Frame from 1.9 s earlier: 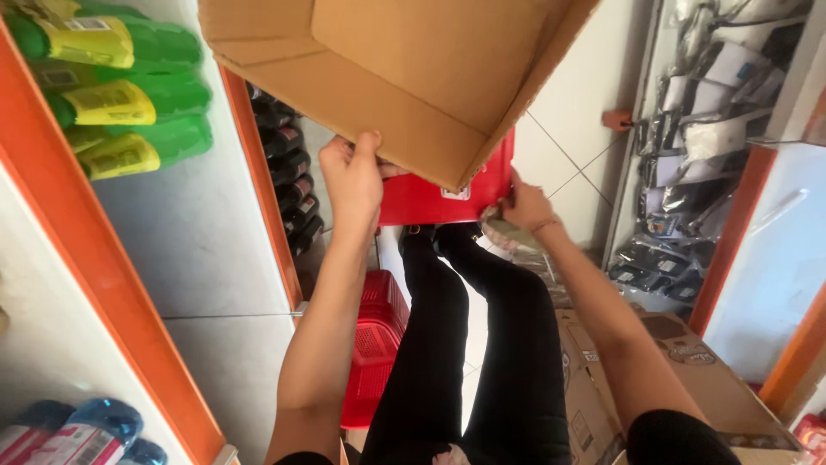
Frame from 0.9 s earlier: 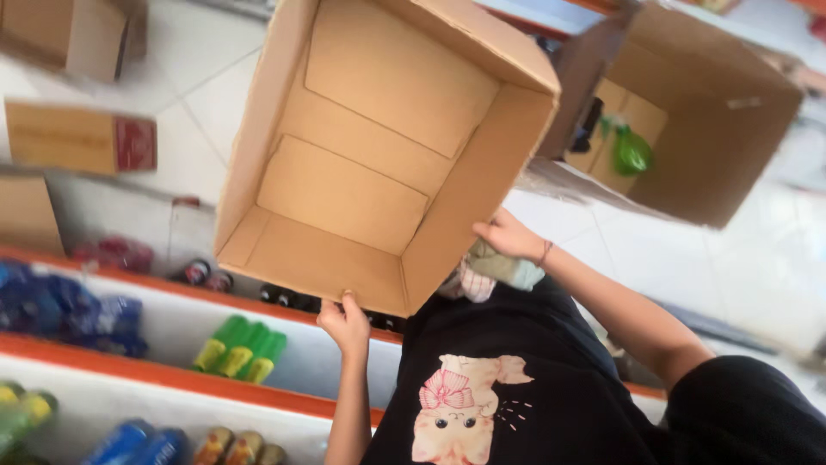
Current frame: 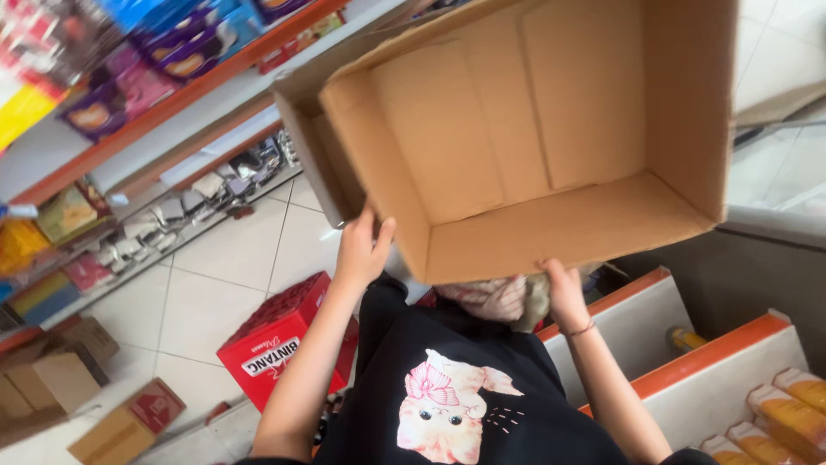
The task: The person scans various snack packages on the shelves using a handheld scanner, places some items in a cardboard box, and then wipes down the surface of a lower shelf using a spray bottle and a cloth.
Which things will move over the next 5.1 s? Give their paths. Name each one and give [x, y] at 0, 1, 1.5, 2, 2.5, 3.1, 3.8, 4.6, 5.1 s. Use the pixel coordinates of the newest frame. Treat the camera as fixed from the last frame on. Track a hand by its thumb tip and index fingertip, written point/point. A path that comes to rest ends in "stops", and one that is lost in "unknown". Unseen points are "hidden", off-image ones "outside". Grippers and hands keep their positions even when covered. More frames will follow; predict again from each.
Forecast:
shallow open cardboard box: [536, 129] [584, 165] [577, 172] [587, 177] [604, 159] [451, 126] [405, 125] [400, 110] [409, 97]
green spray bottle: [432, 123] [432, 123] [432, 123] [435, 126] [386, 96] [285, 117] [265, 145] [313, 135] [319, 119]
black handheld barcode scanner: hidden [384, 158] [408, 158] [422, 159] [399, 139] [335, 158] [331, 168] [370, 171] [374, 168]
red and white checkered cloth: [488, 298] [515, 241] [507, 238] [501, 242] [497, 241] [445, 269] [403, 257] [384, 231] [389, 222]
olive green cloth: [536, 301] [525, 275] [519, 265] [522, 269] [524, 273] [491, 276] [448, 258] [426, 233] [427, 235]
left hand: [389, 219]/[380, 196] [384, 156]/[392, 150] [395, 151]/[403, 147] [403, 165]/[410, 150] [394, 165]/[390, 150] [353, 196]/[343, 178] [339, 203]/[320, 177] [369, 206]/[355, 178] [363, 200]/[355, 168]
right hand: [542, 263]/[535, 257] [579, 258]/[571, 255] [573, 245]/[564, 247] [568, 252]/[559, 244] [562, 244]/[551, 236] [500, 226]/[495, 217] [445, 208]/[440, 207] [426, 179]/[424, 188] [432, 175]/[421, 179]

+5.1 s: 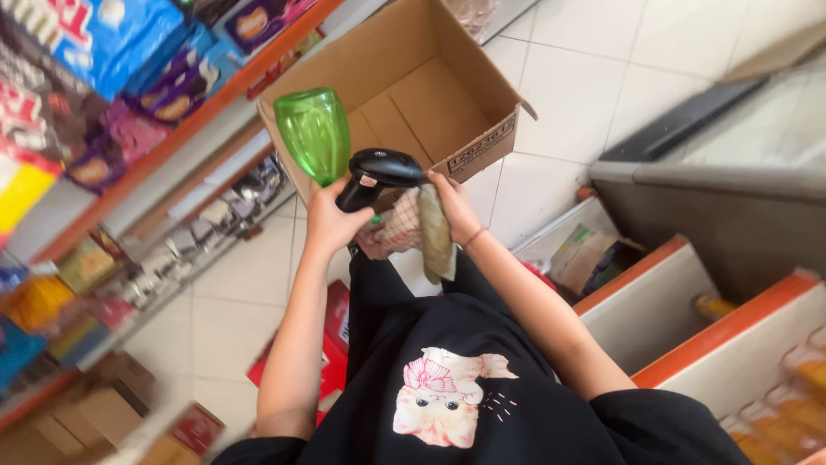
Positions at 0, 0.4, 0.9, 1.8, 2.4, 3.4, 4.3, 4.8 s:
shallow open cardboard box: [400, 97] [359, 146] stops
green spray bottle: [315, 138] [370, 144] [462, 256] [425, 372] [379, 366] [371, 347] [440, 344] [448, 312]
black handheld barcode scanner: [376, 177] [393, 186] [445, 285] [390, 375] [359, 371] [354, 353] [416, 347] [429, 336]
red and white checkered cloth: [398, 226] [450, 225] [473, 327] [351, 414] [315, 392] [284, 362] [376, 348] [392, 337]
olive green cloth: [436, 234] [448, 263] [435, 359] [308, 401] [293, 404] [295, 380] [372, 367] [388, 354]
red Bintang crate: [316, 355] [316, 355] [316, 355] [316, 355] [313, 360] [289, 329] [317, 363] [317, 363]
left hand: [369, 209]/[357, 179] [383, 228]/[387, 211] [424, 317]/[430, 305] [368, 387]/[376, 379] [337, 387]/[344, 379] [336, 376]/[340, 368] [398, 363]/[417, 354] [415, 340]/[423, 326]
right hand: [433, 174]/[423, 179] [507, 228]/[487, 218] [489, 368]/[488, 341] [347, 443]/[365, 421] [325, 427]/[325, 416] [320, 368]/[331, 365] [405, 354]/[405, 343] [427, 345]/[424, 335]

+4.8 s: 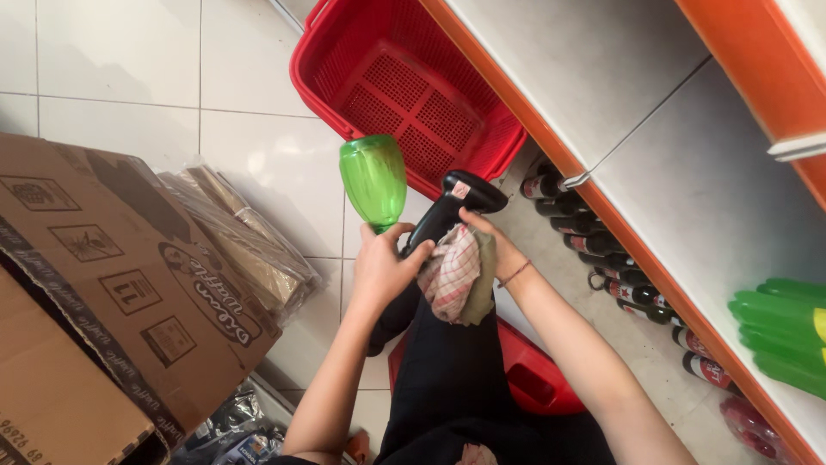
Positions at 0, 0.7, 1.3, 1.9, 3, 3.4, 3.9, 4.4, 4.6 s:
green spray bottle: [376, 185] [404, 93] [395, 81] [417, 172] [628, 401] [744, 428] [772, 403] [803, 441] [818, 464]
black handheld barcode scanner: [458, 203] [433, 156] [434, 136] [453, 148] stops
red and white checkered cloth: [450, 274] [434, 212] [431, 201] [438, 244] [565, 426] [583, 427] [605, 418] [617, 422] [620, 427]
olive green cloth: [481, 280] [460, 230] [457, 228] [474, 258] [610, 439] [628, 461] [639, 464] outside outside
left hand: [431, 245]/[411, 229] [404, 161]/[398, 166] [407, 148]/[396, 147] [388, 235]/[405, 194] outside [747, 424]/[821, 427] outside outside outside
right hand: [462, 210]/[447, 216] [450, 170]/[440, 177] [461, 166]/[449, 172] [462, 202]/[451, 183] [629, 370]/[598, 344] [668, 402]/[632, 360] [701, 417]/[671, 374] [715, 431]/[685, 390] [712, 437]/[687, 397]

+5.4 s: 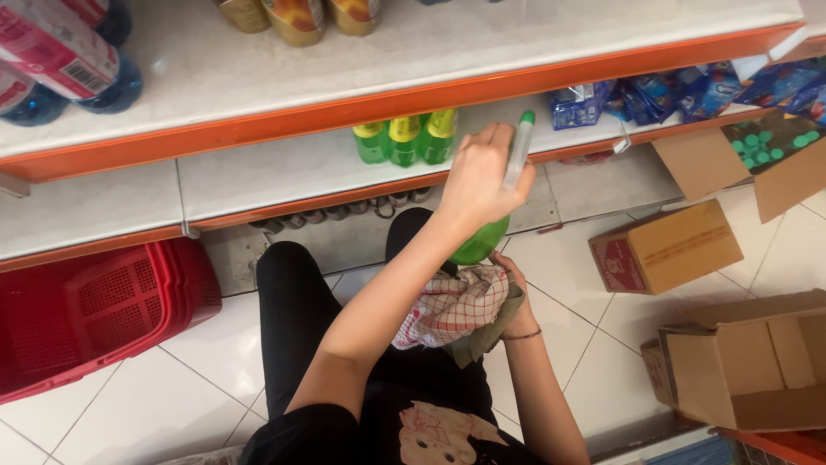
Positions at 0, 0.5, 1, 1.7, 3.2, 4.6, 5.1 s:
green spray bottle: [488, 220] [371, 270] [347, 330] [345, 314] hidden [355, 364] [355, 364]
red and white checkered cloth: [452, 306] [450, 289] [445, 279] [420, 253] [387, 269] [374, 308] [374, 308]
olive green cloth: [488, 331] [481, 327] [460, 326] [431, 309] [363, 334] [104, 145] [182, 128]
left hand: [525, 164]/[511, 143] [374, 218]/[371, 195] [353, 306]/[329, 282] [335, 287]/[319, 258] [342, 366]/[344, 349] [126, 162]/[104, 139] [170, 155]/[162, 122]
right hand: [497, 254]/[476, 249] [504, 246]/[481, 242] [491, 250]/[466, 245] [462, 234]/[435, 227] [415, 272]/[406, 254] [365, 98]/[366, 94] [374, 100]/[370, 91]

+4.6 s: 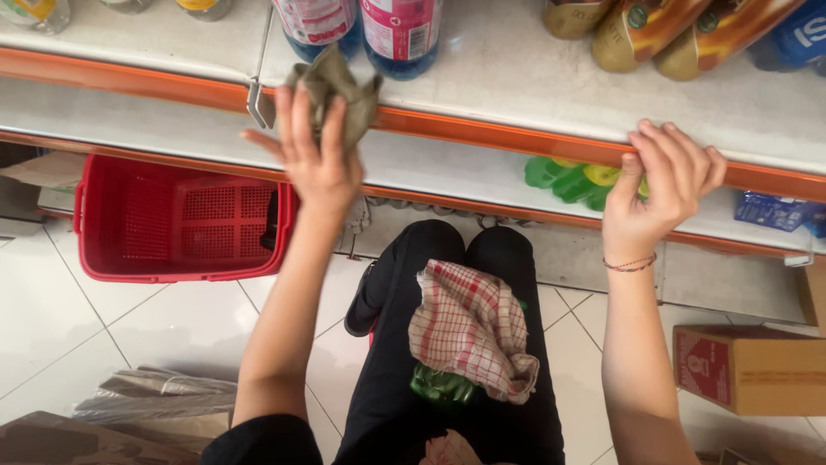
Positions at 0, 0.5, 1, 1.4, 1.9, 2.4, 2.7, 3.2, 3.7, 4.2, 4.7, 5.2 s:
olive green cloth: [336, 97] [417, 107] [569, 137] [474, 132] [673, 169] [726, 158] [821, 170] outside [801, 190] outside outside outside
left hand: [342, 118]/[343, 93] [387, 127]/[408, 97] [551, 168]/[606, 160] [482, 159]/[519, 143] [667, 206]/[713, 184] [696, 185]/[750, 148] [775, 205]/outside [804, 214]/outside [772, 220]/outside outside outside outside
right hand: [631, 145]/[629, 140] [635, 149]/[636, 138] [649, 163]/[638, 146] [760, 257]/[750, 244] [759, 262]/[752, 249] [786, 267]/[776, 255] [815, 271]/[805, 258] [810, 273]/[800, 262] outside outside outside outside

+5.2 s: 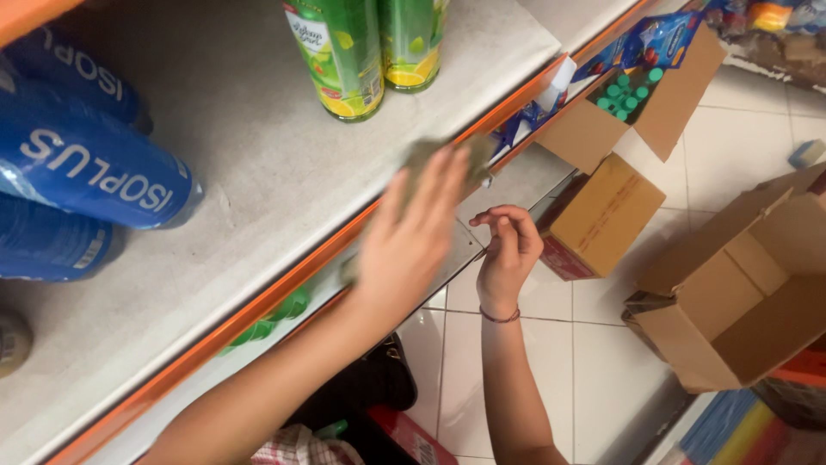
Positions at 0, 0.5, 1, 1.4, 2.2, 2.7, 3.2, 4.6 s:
red and white checkered cloth: [307, 450] [307, 450] [307, 450] [307, 450] [307, 450] [307, 450] [307, 450] [328, 453]
olive green cloth: [439, 168] [344, 219] outside outside outside outside outside outside
left hand: [431, 225]/[448, 165] [365, 251]/[353, 194] outside/[18, 455] [110, 457]/[70, 430] outside outside outside outside
right hand: [503, 217]/[493, 213] [449, 245]/[439, 237] [286, 344]/[288, 331] [127, 447]/[118, 431] [28, 464]/outside outside outside outside

